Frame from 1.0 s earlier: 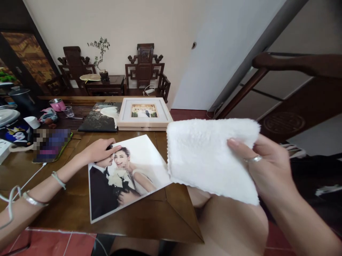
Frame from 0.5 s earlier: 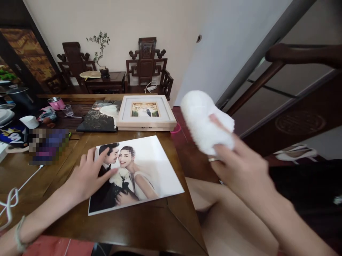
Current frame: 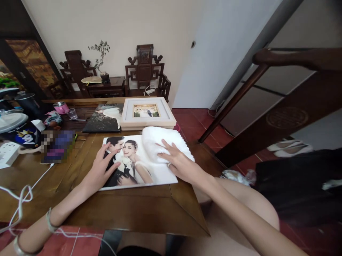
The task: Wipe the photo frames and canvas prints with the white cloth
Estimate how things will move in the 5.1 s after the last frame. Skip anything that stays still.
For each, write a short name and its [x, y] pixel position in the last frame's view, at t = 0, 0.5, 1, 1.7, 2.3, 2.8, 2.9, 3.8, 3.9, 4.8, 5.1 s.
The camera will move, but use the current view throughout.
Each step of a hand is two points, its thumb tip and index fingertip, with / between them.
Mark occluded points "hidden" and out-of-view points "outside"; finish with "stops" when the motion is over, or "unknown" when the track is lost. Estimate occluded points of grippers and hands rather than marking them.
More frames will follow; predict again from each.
white fluffy cloth: [165, 144] [149, 144] [136, 142] [168, 182] [165, 175] [160, 151] [159, 147] [159, 146] [159, 152] [156, 167] [160, 194]
white wedding couple portrait print: [137, 161] [135, 169] [134, 169] [132, 169] [132, 167] [133, 167] [133, 167] [134, 167] [135, 168] [132, 169] [130, 167]
left hand: [117, 162]/[118, 150] [117, 168]/[116, 154] [116, 169]/[116, 154] [112, 166]/[115, 155] stops
right hand: [175, 162]/[154, 156] [156, 162]/[133, 153] [134, 154]/[122, 150] [178, 206]/[148, 194] [175, 199]/[149, 187] [164, 165]/[146, 157] [161, 159]/[145, 151] [160, 158]/[144, 149] [160, 166]/[143, 158] [161, 188]/[141, 176] [176, 224]/[144, 210]

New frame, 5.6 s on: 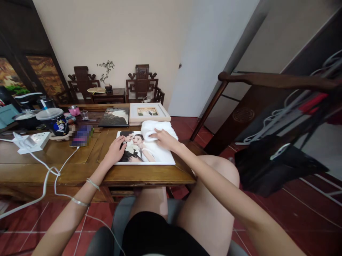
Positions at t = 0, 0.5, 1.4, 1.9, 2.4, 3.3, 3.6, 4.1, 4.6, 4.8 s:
white fluffy cloth: [158, 132] [165, 154] [163, 151] [160, 136] [158, 150] [159, 147] [159, 135] [156, 157] [156, 130] [159, 146]
right hand: [161, 140]/[147, 136] [178, 171]/[157, 169] [172, 168]/[152, 166] [164, 147]/[150, 142] [169, 165]/[150, 164] [165, 161]/[148, 157] [157, 144]/[145, 140] [163, 174]/[145, 173] [156, 138]/[144, 135] [163, 159]/[147, 157]

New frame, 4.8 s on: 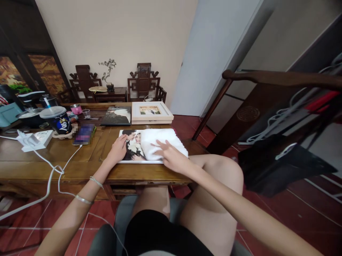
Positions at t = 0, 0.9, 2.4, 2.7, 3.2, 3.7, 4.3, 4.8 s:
white fluffy cloth: [162, 144] [154, 140] [152, 132] [128, 129] [164, 133] [162, 140] [166, 146] [164, 137]
left hand: [125, 142]/[129, 137] [125, 142]/[129, 137] [130, 144]/[134, 140] [129, 144]/[133, 142] [129, 144]/[132, 139] stops
right hand: [166, 158]/[150, 155] [151, 152]/[140, 147] [146, 142]/[138, 139] [127, 136]/[116, 136] [169, 144]/[155, 141] [170, 152]/[153, 150] [175, 161]/[156, 158] [169, 147]/[154, 146]

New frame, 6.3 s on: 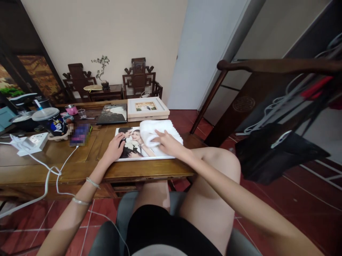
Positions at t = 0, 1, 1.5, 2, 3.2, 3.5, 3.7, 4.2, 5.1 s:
white fluffy cloth: [159, 134] [157, 130] [161, 143] [155, 135] [153, 154] [145, 133] [139, 127] [147, 151] [139, 127]
left hand: [124, 141]/[127, 136] [124, 141]/[127, 136] [124, 141]/[127, 136] [124, 141]/[127, 136] [123, 141]/[126, 136] [123, 141]/[127, 136] [121, 136]/[122, 130] [125, 138]/[127, 133] [126, 142]/[131, 138]
right hand: [164, 145]/[149, 142] [161, 139]/[147, 139] [170, 156]/[152, 156] [157, 147]/[144, 144] [159, 172]/[142, 170] [144, 143]/[134, 141] [135, 137]/[126, 135] [161, 165]/[143, 171] [141, 135]/[131, 133]

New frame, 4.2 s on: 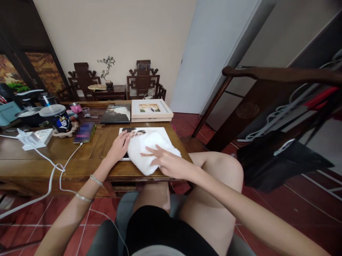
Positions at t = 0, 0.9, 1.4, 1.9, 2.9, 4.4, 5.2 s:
white fluffy cloth: [151, 151] [143, 128] [168, 143] [160, 127] [158, 127] [165, 150] [153, 130]
right hand: [165, 166]/[147, 171] [145, 135]/[135, 133] [175, 157]/[157, 154] [163, 134]/[150, 135] [162, 134]/[149, 134] [173, 168]/[152, 165] [151, 141]/[141, 139]

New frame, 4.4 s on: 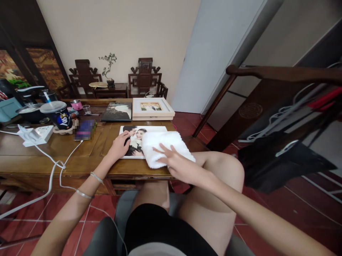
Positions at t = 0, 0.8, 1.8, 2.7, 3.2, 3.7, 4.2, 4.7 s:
white fluffy cloth: [166, 149] [154, 128] [150, 133] [143, 125] [160, 148] [138, 141] [161, 135] [165, 139]
left hand: [129, 140]/[133, 135] [127, 138]/[132, 135] [126, 139]/[132, 135] [126, 139]/[133, 134] [126, 139]/[132, 135] [119, 128]/[124, 125] [130, 139]/[135, 136] [130, 140]/[134, 137]
right hand: [173, 167]/[153, 164] [152, 139]/[142, 138] [148, 142]/[137, 139] [142, 135]/[131, 133] [168, 161]/[149, 161] [137, 156]/[125, 154] [159, 146]/[146, 144] unknown

